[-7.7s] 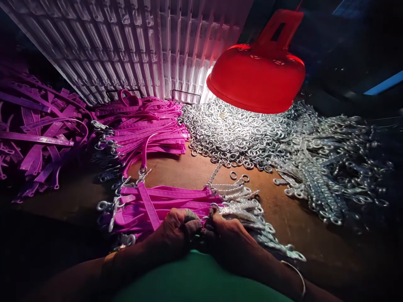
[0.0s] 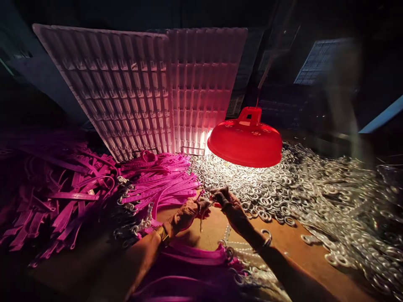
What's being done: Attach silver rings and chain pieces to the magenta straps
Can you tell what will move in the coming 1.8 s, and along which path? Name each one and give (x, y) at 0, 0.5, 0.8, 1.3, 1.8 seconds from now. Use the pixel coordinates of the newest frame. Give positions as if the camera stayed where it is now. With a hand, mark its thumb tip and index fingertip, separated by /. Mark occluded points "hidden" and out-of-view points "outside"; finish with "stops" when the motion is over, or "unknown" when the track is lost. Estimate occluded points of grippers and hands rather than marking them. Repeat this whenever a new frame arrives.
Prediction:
magenta strap with metal clasp: (157, 225) (162, 225) (162, 229) (163, 230) (164, 244)
silver chain piece: (201, 215) (209, 200) hidden hidden hidden
left hand: (210, 203)/(207, 210) (205, 198)/(206, 205) (208, 203)/(204, 210) (211, 213)/(208, 220) (227, 268)/(218, 286)
right hand: (216, 194)/(218, 197) (214, 196)/(215, 198) (214, 203)/(216, 207) (210, 201)/(213, 207) outside/(224, 280)

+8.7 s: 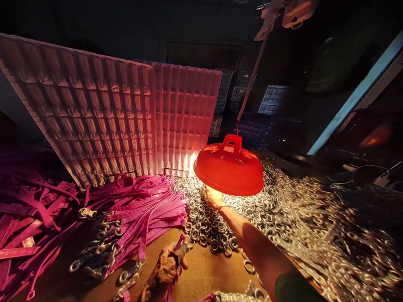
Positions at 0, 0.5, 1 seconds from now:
silver ring: hidden (211, 209) (208, 245)
right hand: (205, 194)/(203, 189) (212, 211)/(207, 204) (209, 244)/(205, 237)

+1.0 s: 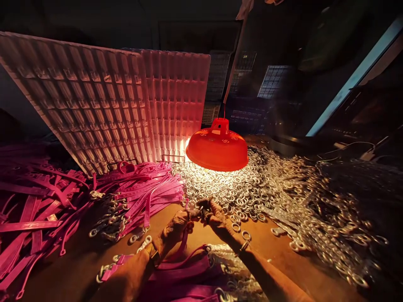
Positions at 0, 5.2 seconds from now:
magenta strap with metal clasp: (183, 242) (177, 259)
left hand: (194, 212)/(197, 216) (200, 220)/(197, 225)
right hand: (201, 210)/(198, 205) (202, 206)/(204, 211)

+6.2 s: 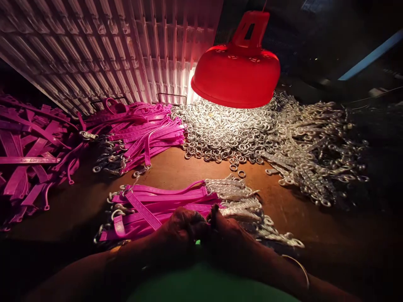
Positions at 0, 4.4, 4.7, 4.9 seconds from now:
silver ring: hidden hidden (211, 133) (205, 152)
right hand: (208, 234)/(205, 227) (211, 127)/(206, 124) (213, 136)/(207, 136) (208, 155)/(200, 148)

